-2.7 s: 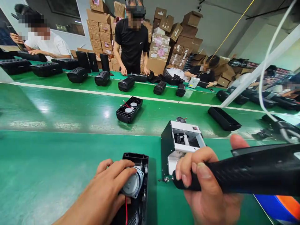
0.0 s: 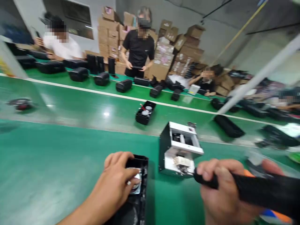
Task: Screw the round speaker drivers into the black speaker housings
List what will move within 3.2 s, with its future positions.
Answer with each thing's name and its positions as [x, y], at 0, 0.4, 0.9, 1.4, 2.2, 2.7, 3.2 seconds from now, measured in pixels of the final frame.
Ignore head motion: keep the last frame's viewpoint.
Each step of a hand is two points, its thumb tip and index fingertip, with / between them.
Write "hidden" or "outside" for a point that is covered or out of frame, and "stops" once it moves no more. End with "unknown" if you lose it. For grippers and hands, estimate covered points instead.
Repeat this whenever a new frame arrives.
round speaker driver: [134, 181] [131, 180] [139, 183] [142, 186] stops
black electric screwdriver: [251, 189] [262, 177] [215, 196] [188, 182] [200, 195] [198, 195] [196, 195]
left hand: [135, 175]/[140, 174] [137, 169]/[140, 168] [139, 171]/[142, 172] [139, 175]/[143, 173] [139, 195]/[145, 203] [138, 194]/[145, 202] [135, 205]/[150, 195]
right hand: [218, 163]/[268, 159] [203, 158]/[231, 150] [190, 182]/[220, 164] [159, 175]/[178, 157] [177, 187]/[179, 207] unknown

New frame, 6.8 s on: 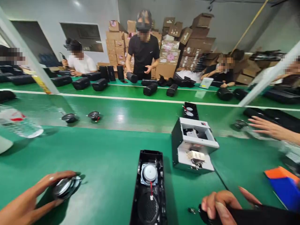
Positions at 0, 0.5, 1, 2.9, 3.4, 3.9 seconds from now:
black electric screwdriver: hidden outside [245, 148] [208, 182] [191, 179] [297, 185]

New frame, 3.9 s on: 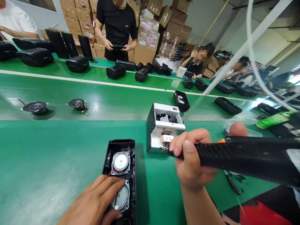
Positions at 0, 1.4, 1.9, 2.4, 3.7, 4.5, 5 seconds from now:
round speaker driver: [121, 162] [121, 162] [121, 162] [122, 154] hidden hidden [106, 194]
round speaker driver: [120, 196] [123, 187] [126, 186] [121, 185] [130, 188] stops
black speaker housing: [120, 186] [120, 186] [120, 186] [119, 179] [113, 192] [112, 193] [115, 193]
black electric screwdriver: [239, 156] [179, 187] [171, 186] [164, 185] [198, 214] [222, 213] [242, 212]
left hand: [110, 202]/[124, 182] [118, 194]/[133, 184] [121, 194]/[134, 182] [98, 175]/[122, 167] [128, 214]/[135, 187] [131, 224]/[136, 185] [113, 167]/[128, 164]
right hand: [182, 142]/[226, 129] [139, 187]/[161, 156] unknown

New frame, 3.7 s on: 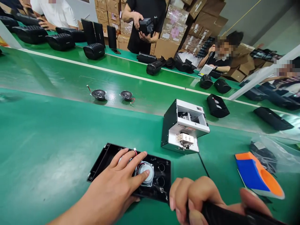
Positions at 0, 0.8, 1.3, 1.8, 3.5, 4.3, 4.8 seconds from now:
round speaker driver: hidden hidden [125, 173] [131, 192] [144, 193] stops
round speaker driver: [145, 174] [146, 174] [145, 174] [142, 163] [146, 160] stops
black speaker housing: [131, 173] [131, 173] [133, 174] [139, 174] [145, 175] stops
black electric screwdriver: [230, 218] outside outside [288, 155] [218, 190] [270, 173] outside
left hand: [139, 196]/[148, 174] [142, 204]/[149, 172] [130, 151]/[143, 153] [119, 166]/[139, 149] [128, 177]/[142, 156] [129, 169]/[141, 154] unknown

